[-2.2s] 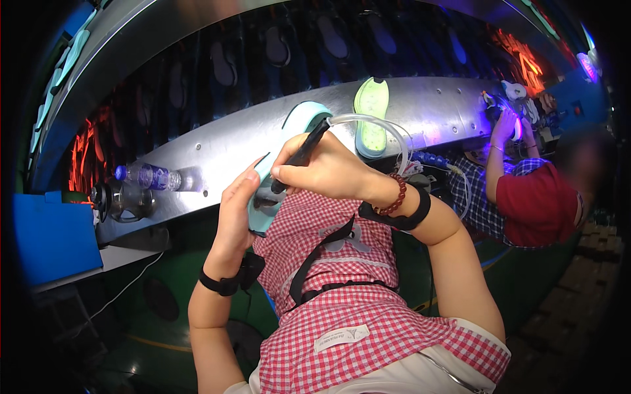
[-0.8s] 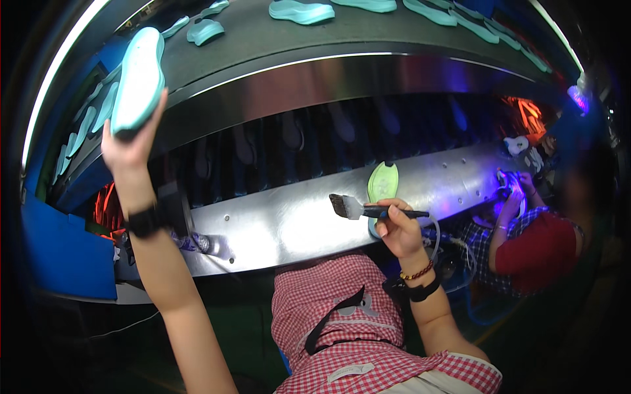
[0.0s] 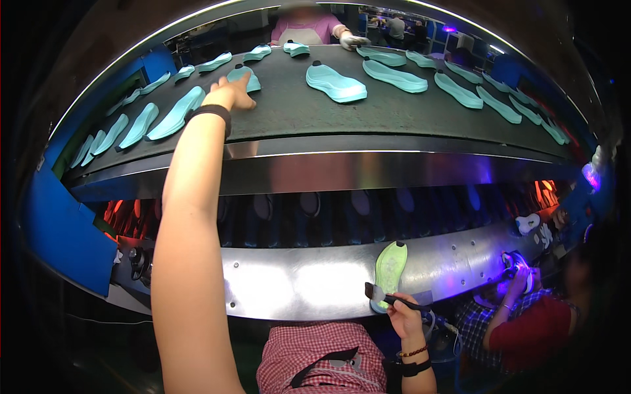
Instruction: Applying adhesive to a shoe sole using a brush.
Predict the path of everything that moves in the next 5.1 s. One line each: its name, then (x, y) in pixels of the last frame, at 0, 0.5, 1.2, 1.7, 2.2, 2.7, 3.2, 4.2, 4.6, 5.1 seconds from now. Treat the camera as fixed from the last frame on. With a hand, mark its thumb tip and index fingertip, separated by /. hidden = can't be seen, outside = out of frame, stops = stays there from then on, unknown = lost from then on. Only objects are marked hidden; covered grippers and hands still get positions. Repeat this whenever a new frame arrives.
black-handled glue brush: (393, 300) (389, 296) (370, 309) (316, 300) (325, 328) (330, 352) (330, 341) (345, 351) (351, 352) (346, 348)
turquoise shoe sole: (244, 79) (242, 120) (300, 320) (300, 328) (283, 325) (262, 319) (243, 312) (324, 322) (309, 334) (266, 316)
left hand: (250, 106)/(241, 73) (242, 108)/(228, 112) (271, 309)/(305, 304) (264, 314)/(304, 306) (242, 312)/(278, 301) (222, 313)/(264, 293) (196, 317)/(237, 282) (283, 324)/(308, 322) (269, 329)/(292, 327) (223, 298)/(258, 287)
right hand: (396, 303)/(396, 294) (393, 297)/(391, 288) (377, 315)/(372, 304) (311, 303)/(307, 295) (317, 343)/(310, 333) (316, 362)/(307, 352) (324, 350)/(315, 339) (341, 366)/(327, 360) (351, 364)/(338, 357) (342, 357)/(334, 345)

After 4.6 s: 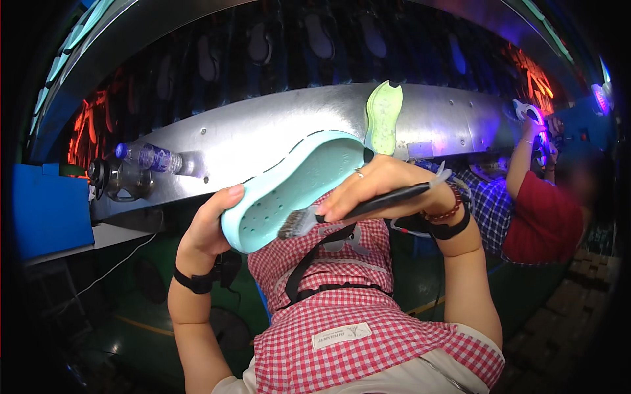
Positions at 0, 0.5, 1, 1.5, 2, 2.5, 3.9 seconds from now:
black-handled glue brush: (355, 208) (348, 199) (327, 241) (322, 201) (328, 190) (319, 201) (350, 217)
turquoise shoe sole: (293, 187) (236, 174) (240, 175) (224, 169) (201, 158) (226, 124) (294, 189)
left hand: (236, 187)/(270, 182) (180, 164)/(222, 137) (185, 170)/(234, 135) (162, 181)/(210, 126) (136, 178)/(184, 114) (189, 166)/(222, 122) (261, 185)/(282, 170)
right hand: (356, 227)/(337, 217) (343, 216)/(330, 194) (315, 246)/(308, 237) (308, 218)/(294, 201) (325, 205)/(311, 189) (306, 213)/(296, 198) (355, 226)/(333, 222)

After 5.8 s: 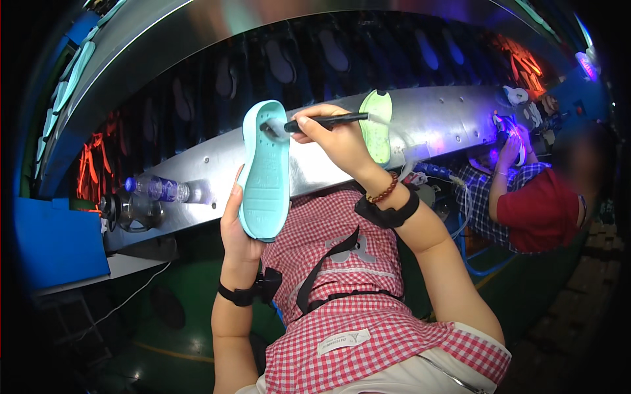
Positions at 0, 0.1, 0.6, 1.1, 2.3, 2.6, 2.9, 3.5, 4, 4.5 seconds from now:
black-handled glue brush: (314, 123) (294, 137) (357, 146) (366, 151) (313, 165) (289, 154) (297, 217) (300, 193) (327, 232) (305, 200)
turquoise shoe sole: (265, 170) (264, 170) (124, 83) (101, 37) (101, 37) (101, 37) (101, 37) hidden hidden hidden
turquoise shoe sole: hidden hidden outside outside (266, 183) (281, 200) (246, 195) (254, 202) (211, 205) (218, 164)
left hand: (239, 186)/(254, 163) (239, 183)/(254, 161) (77, 127)/(111, 80) outside (220, 189)/(268, 167) (234, 191)/(276, 168) (207, 199)/(238, 171) (197, 207)/(237, 168) (159, 231)/(192, 170) (194, 215)/(224, 166)
right hand: (294, 133)/(292, 129) (288, 142)/(284, 129) (376, 138)/(359, 130) (376, 149)/(365, 142) (313, 170)/(304, 158) (281, 161)/(275, 152) (292, 226)/(281, 217) (290, 214)/(279, 204) (324, 252)/(307, 245) (308, 202)/(297, 194)

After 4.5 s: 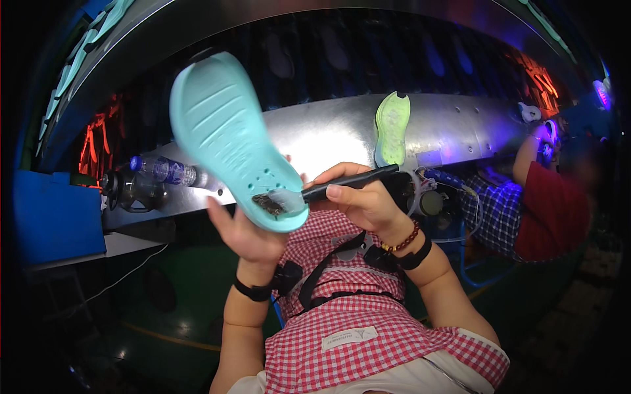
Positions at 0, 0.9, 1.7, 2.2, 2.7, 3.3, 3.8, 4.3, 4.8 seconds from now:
black-handled glue brush: (325, 189) (368, 210) (337, 185) (349, 217) (341, 233) (328, 191) (331, 225) (344, 242) (354, 219)
turquoise shoe sole: (235, 143) (310, 196) (265, 186) (258, 191) (231, 183) (228, 153) (238, 136) (249, 133) (316, 188)
left hand: (202, 195)/(241, 146) (264, 195)/(294, 192) (214, 173)/(263, 146) (201, 186)/(250, 149) (168, 204)/(212, 139) (189, 186)/(234, 133) (202, 178)/(249, 137) (199, 165)/(246, 133) (282, 177)/(305, 179)
right hand: (329, 192)/(316, 182) (364, 230)/(345, 220) (326, 197)/(314, 182) (333, 233)/(319, 221) (332, 250)/(316, 238) (334, 189)/(320, 181) (318, 245)/(303, 230) (334, 258)/(322, 251) (353, 230)/(334, 227)

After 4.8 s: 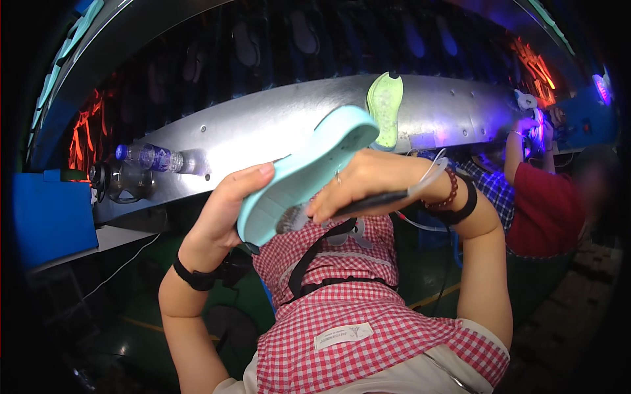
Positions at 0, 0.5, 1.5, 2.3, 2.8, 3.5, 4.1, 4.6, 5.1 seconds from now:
black-handled glue brush: (343, 209) (356, 181) (320, 161) (349, 167) (381, 113) (394, 95) (402, 106) (342, 131) (288, 133)
turquoise shoe sole: (304, 174) (291, 178) (272, 147) (224, 118) outside hidden hidden hidden hidden
turquoise shoe sole: hidden hidden hidden hidden outside outside outside (269, 161) (283, 173)
left hand: (268, 165)/(293, 165) (259, 168)/(284, 167) (233, 156)/(269, 150) (166, 143)/(209, 124) unknown
right hand: (343, 220)/(323, 217) (359, 193)/(337, 191) (315, 168)/(305, 156) (371, 159)/(340, 159) (379, 130)/(378, 105) (393, 117)/(390, 100) (394, 110)/(396, 95) (341, 132)/(333, 120) (277, 142)/(271, 134)

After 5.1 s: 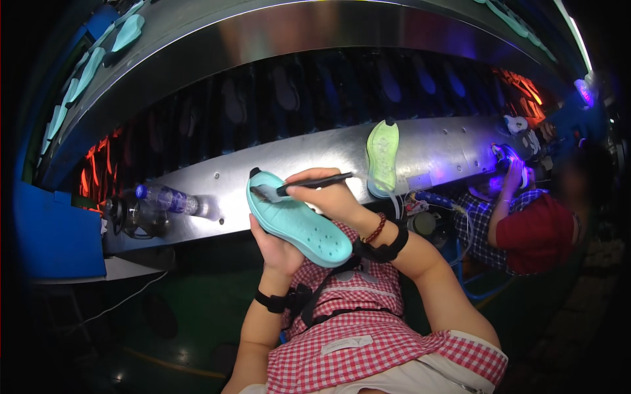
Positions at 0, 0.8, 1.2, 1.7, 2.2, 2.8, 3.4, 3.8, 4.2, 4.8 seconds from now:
black-handled glue brush: (301, 184) (323, 220) (330, 248) (329, 226) (338, 260) (360, 254) (338, 227) (344, 275) (351, 250) (342, 230)
turquoise shoe sole: (296, 219) (275, 225) (235, 222) (236, 208) (294, 191) (305, 232) (284, 228) (265, 228) (256, 228) (237, 216)
left hand: (250, 212)/(285, 189) (224, 219)/(260, 191) (184, 234)/(221, 188) (184, 227)/(220, 173) (237, 216)/(273, 196) (257, 232)/(290, 227) (232, 208)/(283, 189) (210, 222)/(252, 193) (193, 233)/(234, 187) (166, 234)/(212, 173)
right hand: (291, 193)/(285, 185) (312, 234)/(299, 223) (323, 265)/(308, 254) (328, 233)/(316, 221) (337, 276)/(321, 267) (368, 266)/(350, 263) (331, 239)/(321, 226) (337, 280)/(326, 273) (339, 269)/(326, 254) (342, 239)/(330, 226)

